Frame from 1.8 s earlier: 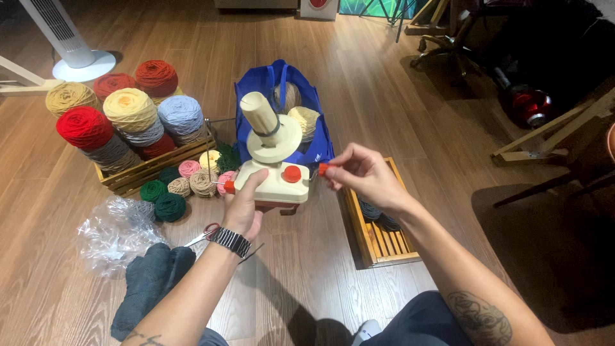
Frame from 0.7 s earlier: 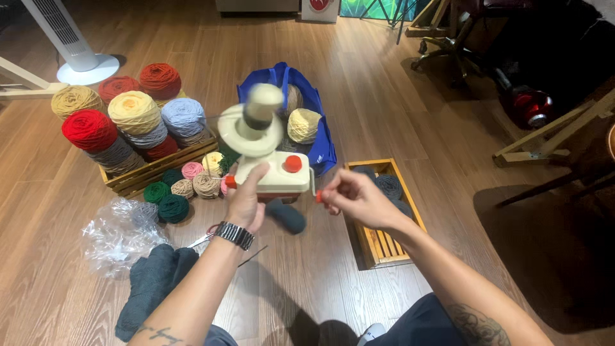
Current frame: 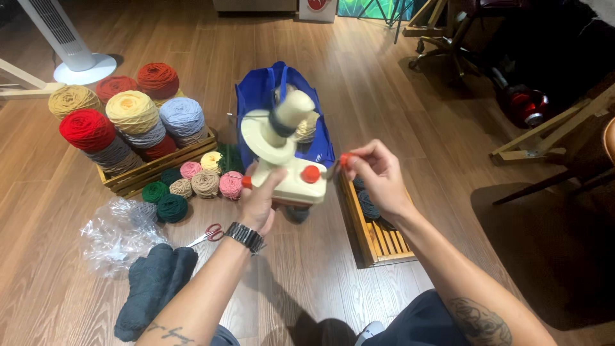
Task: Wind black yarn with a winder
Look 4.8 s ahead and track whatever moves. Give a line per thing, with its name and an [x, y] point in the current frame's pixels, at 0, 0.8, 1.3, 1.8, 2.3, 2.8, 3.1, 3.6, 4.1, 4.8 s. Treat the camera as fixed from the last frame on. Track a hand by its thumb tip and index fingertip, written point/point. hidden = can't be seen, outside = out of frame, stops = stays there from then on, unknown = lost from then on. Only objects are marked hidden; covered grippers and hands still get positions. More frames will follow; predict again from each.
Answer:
cream yarn winder with red crank: [284, 165] [282, 168] [288, 171] [280, 170] [276, 164] [297, 170] [304, 173] [310, 179] [347, 220] [344, 212]
black yarn skein: [297, 211] [292, 231] [195, 258] [215, 262] stops
left hand: [284, 169]/[261, 160] [283, 170]/[266, 165] [291, 173]/[272, 162] [281, 172]/[260, 159] [273, 169]/[249, 157] [301, 177]/[272, 158] [326, 189]/[286, 164] [326, 205]/[292, 164] [337, 245]/[332, 196] [339, 236]/[325, 180]
right hand: [349, 158]/[350, 152] [346, 164]/[345, 159] [343, 170]/[344, 165] [340, 178]/[341, 174] [325, 215]/[323, 207] [335, 197]/[318, 175] [329, 188]/[318, 180] [332, 191]/[318, 182] [333, 182]/[325, 186] [340, 185]/[334, 201]

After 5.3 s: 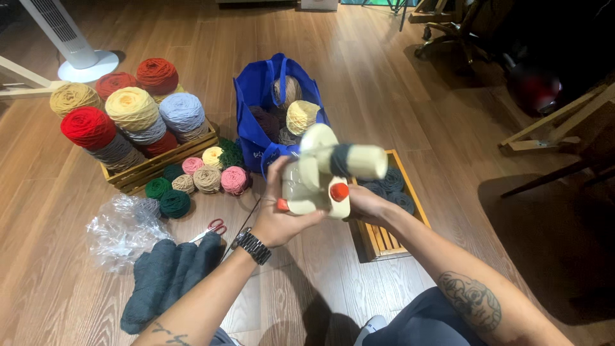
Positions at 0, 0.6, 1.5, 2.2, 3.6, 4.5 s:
cream yarn winder with red crank: [318, 180] [265, 150] [262, 155] [262, 158] [269, 155] [300, 169]
black yarn skein: [204, 259] [204, 259] [283, 240] hidden hidden hidden
left hand: [322, 211]/[290, 155] [261, 151]/[244, 147] [260, 156]/[239, 150] [265, 160]/[243, 153] [264, 156]/[244, 143] [282, 169]/[294, 158]
right hand: [329, 189]/[326, 196] [314, 182]/[316, 202] [306, 196]/[306, 218] [301, 204]/[303, 221] [319, 181]/[310, 196] [301, 207]/[295, 203]

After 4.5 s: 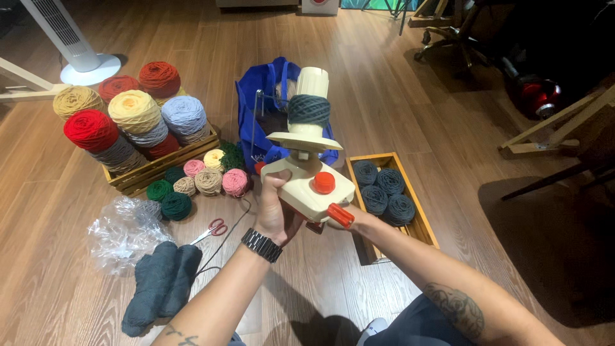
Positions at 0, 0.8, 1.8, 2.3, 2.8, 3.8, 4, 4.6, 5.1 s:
cream yarn winder with red crank: [306, 173] [277, 154] [294, 164] [268, 153] [271, 154] [271, 157] [276, 160] [268, 155] [288, 160]
black yarn skein: hidden [324, 196] [337, 221] [287, 232] [193, 235] [258, 234] [257, 248] [354, 260] [334, 237]
left hand: [289, 173]/[301, 162] [276, 155]/[256, 148] [300, 171]/[278, 152] [271, 155]/[255, 146] [274, 162]/[258, 153] [272, 164]/[253, 152] [279, 164]/[263, 152] [271, 166]/[255, 155] [295, 164]/[275, 155]
right hand: [307, 210]/[300, 206] [347, 151]/[332, 161] [355, 142]/[355, 140] [323, 185]/[322, 185] [324, 189]/[325, 188] [312, 205]/[314, 201] [325, 180]/[325, 173] [315, 202]/[315, 196] [357, 150]/[357, 147]

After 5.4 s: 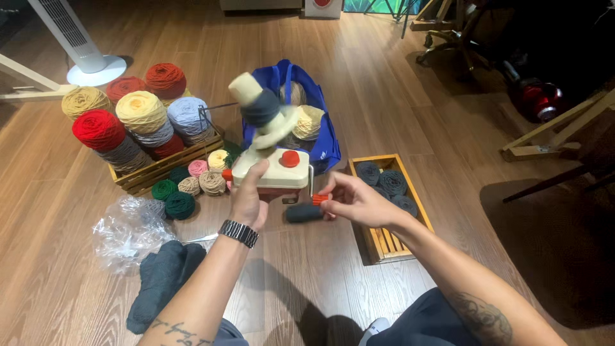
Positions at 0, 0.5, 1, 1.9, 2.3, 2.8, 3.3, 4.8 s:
cream yarn winder with red crank: [270, 156] [296, 161] [275, 157] [280, 158] [288, 159] [282, 158] [274, 156] [286, 159]
black yarn skein: [307, 212] [292, 209] [278, 206] [278, 244] [259, 330] [285, 305] [221, 219] [350, 306]
left hand: [270, 160]/[255, 152] [302, 170]/[283, 155] [279, 170]/[256, 157] [284, 166]/[262, 154] [291, 163]/[269, 155] [286, 165]/[272, 156] [279, 162]/[257, 152] [288, 163]/[275, 153]
right hand: [321, 207]/[319, 198] [361, 146]/[359, 140] [319, 209]/[317, 200] [326, 189]/[325, 185] [343, 161]/[343, 156] [326, 183]/[327, 180] [323, 204]/[323, 201] [346, 147]/[349, 142]

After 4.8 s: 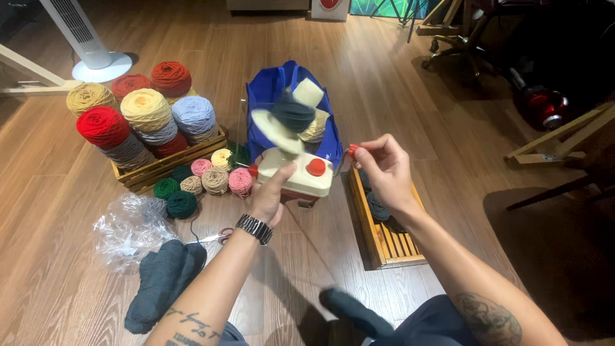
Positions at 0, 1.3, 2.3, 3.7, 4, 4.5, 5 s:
black yarn skein: [356, 313] [289, 212] [270, 235] [314, 246] [288, 231] [256, 245] [300, 256]
left hand: [295, 166]/[282, 155] [287, 165]/[265, 146] [286, 168]/[262, 151] [287, 171]/[263, 158] [285, 168]/[263, 156] [287, 167]/[269, 159] [292, 171]/[275, 161]
right hand: [355, 151]/[358, 146] [325, 203]/[326, 199] [329, 191]/[330, 186] [333, 191]/[334, 186] [323, 209]/[324, 203] [333, 178]/[334, 174] [339, 166]/[341, 160]

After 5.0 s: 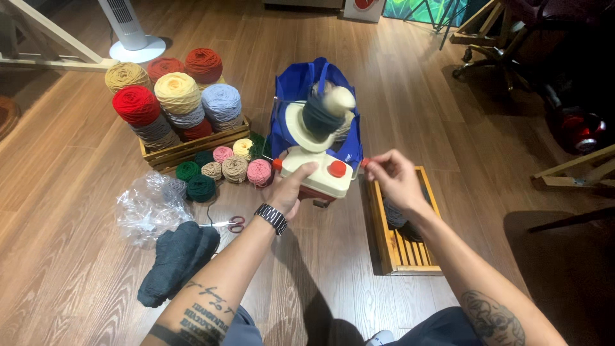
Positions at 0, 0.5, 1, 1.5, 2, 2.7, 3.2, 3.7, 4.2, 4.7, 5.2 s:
cream yarn winder with red crank: [316, 159] [306, 152] [324, 157] [301, 150] [315, 156] [311, 156] [309, 154] [319, 156] [307, 152] [314, 154] [317, 155]
black yarn skein: [322, 249] [362, 265] [382, 284] [355, 259] [309, 222] [290, 226] [271, 224] [250, 222] [228, 220] [291, 279] [353, 317]
left hand: [321, 165]/[303, 154] [309, 155]/[293, 146] [325, 163]/[314, 155] [305, 156]/[293, 150] [317, 162]/[303, 154] [316, 160]/[304, 150] [307, 166]/[296, 153] [319, 164]/[305, 153] [314, 161]/[297, 148] [311, 165]/[293, 151] [320, 164]/[307, 153]
right hand: [368, 166]/[370, 160] [342, 206]/[342, 201] [388, 152]/[389, 145] [340, 204]/[340, 198] [376, 160]/[377, 154] [368, 160]/[371, 154] [339, 209]/[342, 204] [380, 151]/[385, 148] [346, 198]/[350, 194] [361, 178]/[364, 173] [361, 180]/[365, 174]

